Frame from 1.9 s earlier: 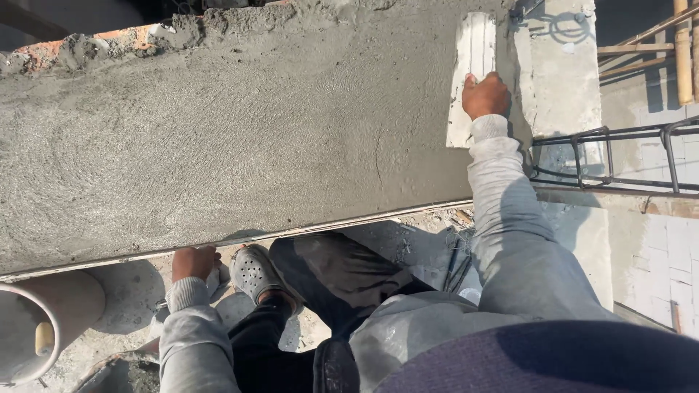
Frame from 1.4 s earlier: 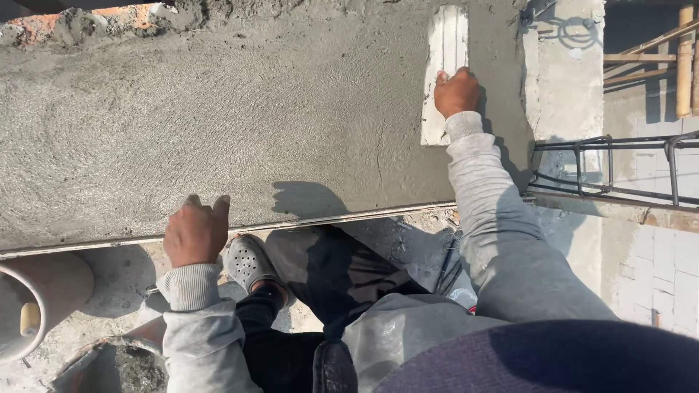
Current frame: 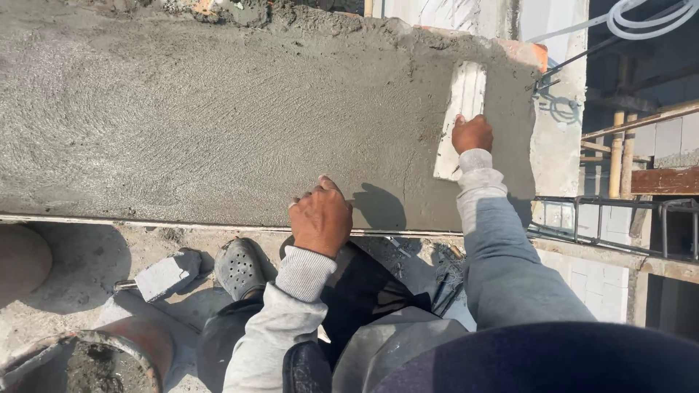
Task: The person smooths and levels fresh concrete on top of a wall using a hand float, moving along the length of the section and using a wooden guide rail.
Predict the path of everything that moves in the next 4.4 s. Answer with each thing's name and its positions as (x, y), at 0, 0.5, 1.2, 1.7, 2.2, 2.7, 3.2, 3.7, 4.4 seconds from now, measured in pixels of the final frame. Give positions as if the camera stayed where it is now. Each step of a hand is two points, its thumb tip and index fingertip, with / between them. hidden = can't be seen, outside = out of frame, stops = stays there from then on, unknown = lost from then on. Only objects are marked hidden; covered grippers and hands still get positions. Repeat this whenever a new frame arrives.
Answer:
white rectangular hand float: (461, 120) (437, 120) (476, 130) (423, 131) (380, 120) (463, 123) (434, 167) (456, 153) (424, 206)
left hand: (347, 201)/(319, 176) (347, 203)/(325, 180) (340, 203)/(309, 178) (345, 203)/(318, 180) (338, 196)/(321, 176) (346, 200)/(318, 174) (322, 210)/(290, 184) (324, 202)/(296, 178) (317, 197)/(282, 175)
right hand: (453, 114)/(465, 120) (435, 121)/(451, 124) (481, 127)/(484, 132) (420, 122)/(425, 128) (381, 119)/(385, 127) (467, 125)/(480, 129) (441, 174)/(452, 171) (460, 160)/(470, 159) (432, 217)/(444, 205)

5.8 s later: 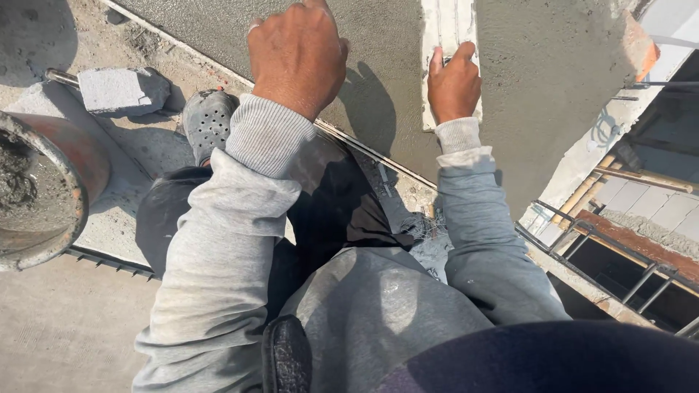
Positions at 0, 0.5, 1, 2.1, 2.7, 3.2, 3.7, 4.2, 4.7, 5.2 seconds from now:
white rectangular hand float: (450, 57) (438, 123) (419, 105) (386, 105) (513, 125) (536, 162) (405, 50) (543, 116) (550, 104) (448, 12)
left hand: (339, 39)/(313, 23) (336, 41)/(324, 38) (340, 53)/(329, 57) (341, 42)/(308, 1) (364, 53)/(332, 21) (360, 71)/(330, 42) (360, 73)/(331, 25) (364, 65)/(334, 16) (352, 69)/(320, 21) (353, 79)/(324, 30)
right hand: (440, 50)/(458, 57) (452, 136)/(465, 128) (437, 121)/(447, 111) (374, 121)/(393, 108) (508, 132)/(518, 141) (534, 165)/(530, 170) (398, 59)/(402, 74) (541, 119)/(549, 130) (557, 109)/(542, 121) (450, 8)/(449, 23)

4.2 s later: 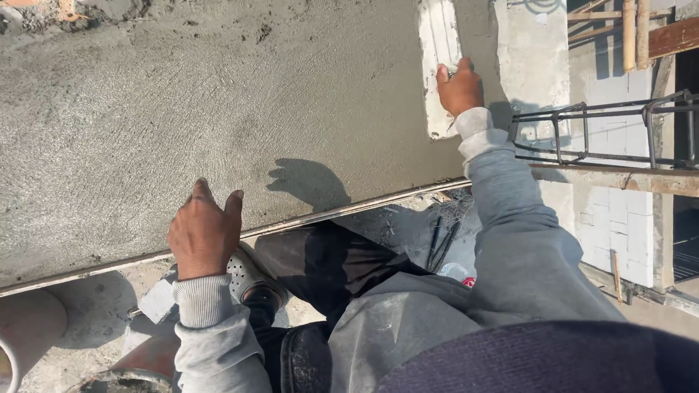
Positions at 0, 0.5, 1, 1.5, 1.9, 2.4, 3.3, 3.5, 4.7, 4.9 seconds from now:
white rectangular hand float: (442, 66) (433, 57) (290, 87) (294, 129) (258, 22) (324, 17) (255, 76) (235, 79) (271, 69) (332, 61)
left hand: (240, 195)/(200, 185) (234, 205)/(195, 196) (239, 210)/(199, 200) (227, 217)/(184, 206) (201, 217)/(157, 207) (196, 207)/(159, 193) (198, 201)/(162, 187) (199, 201)/(161, 185) (181, 203)/(140, 189) (180, 202)/(140, 188)
right hand: (441, 71)/(459, 69) (439, 58)/(442, 72) (286, 86)/(300, 89) (297, 144)/(308, 124) (262, 31)/(279, 10) (328, 23)/(347, 8) (250, 76)/(268, 88) (230, 76)/(247, 89) (268, 75)/(287, 65) (332, 67)/(351, 64)

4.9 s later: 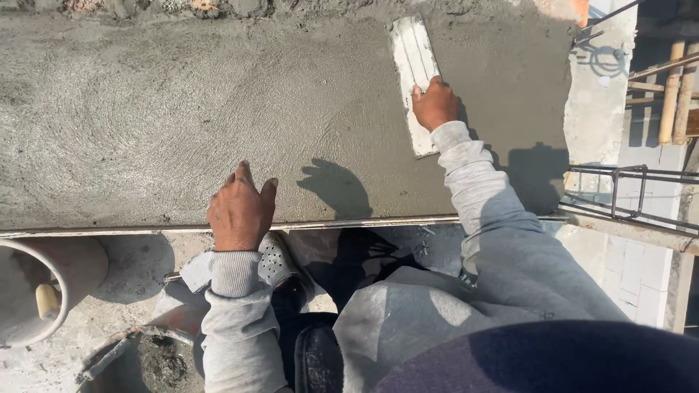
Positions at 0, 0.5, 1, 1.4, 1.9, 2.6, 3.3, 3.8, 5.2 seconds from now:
white rectangular hand float: (418, 85) (499, 131) (305, 101) (217, 164) (227, 75) (180, 89) (90, 201) (286, 202) (127, 186)
left hand: (275, 182)/(242, 162) (277, 197)/(245, 183) (103, 215)/(86, 241) (117, 204)/(131, 230) (103, 225)/(131, 227) (100, 218)/(120, 224) (106, 221)/(126, 221) (109, 222)/(132, 219) (96, 224)/(118, 225)
right hand: (417, 91)/(434, 91) (502, 117)/(504, 131) (291, 95)/(311, 102) (216, 168)/(235, 155) (223, 77)/(240, 65) (182, 89)/(190, 68) (92, 203)/(102, 183) (289, 209)/(297, 194) (126, 193)/(138, 172)

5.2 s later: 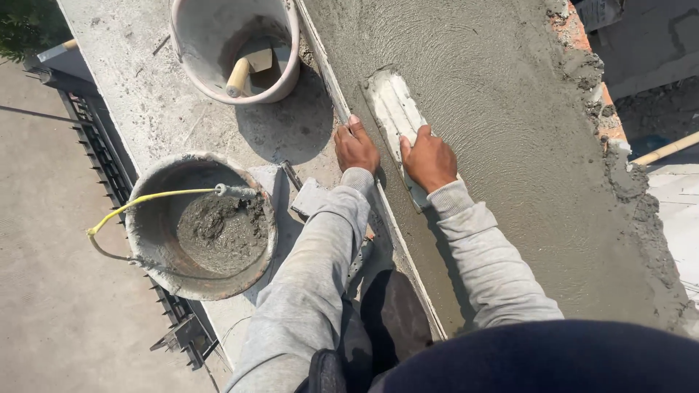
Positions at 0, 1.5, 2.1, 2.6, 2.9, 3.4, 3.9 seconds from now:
white rectangular hand float: (407, 136) (495, 374) (579, 295) (502, 349) (475, 256) (582, 270) (519, 96)
left hand: (353, 117)/(346, 125) (409, 261)/(389, 260) (368, 286)/(359, 267) (378, 288)/(368, 265) (392, 269)/(375, 246) (331, 78)/(312, 82) outside/(290, 13)
right hand: (403, 140)/(424, 139) (485, 380)/(501, 383) (580, 305)/(593, 310) (502, 360)/(515, 355) (476, 263)/(491, 255) (577, 267)/(598, 267) (521, 93)/(541, 99)

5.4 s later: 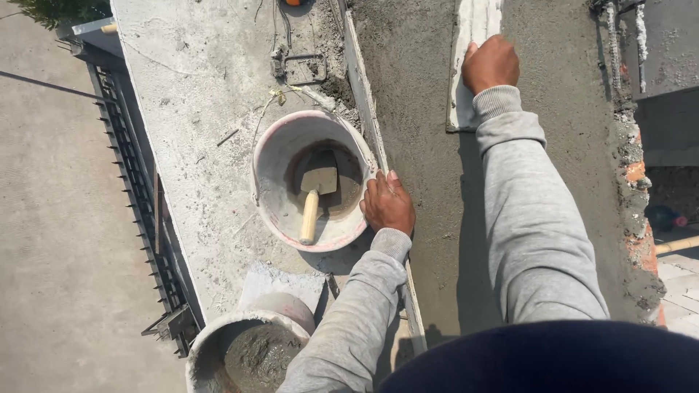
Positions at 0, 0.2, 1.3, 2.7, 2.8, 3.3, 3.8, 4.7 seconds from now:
white rectangular hand float: (476, 55) (426, 102) (528, 79) (402, 96) (411, 104) (422, 174) (405, 111) (582, 201)
right hand: (470, 46)/(488, 53) (434, 95)/(453, 96) (532, 65)/(548, 72) (400, 96)/(414, 98) (407, 105)/(425, 104) (414, 181)/(433, 183) (397, 118)/(413, 113) (581, 205)/(596, 201)

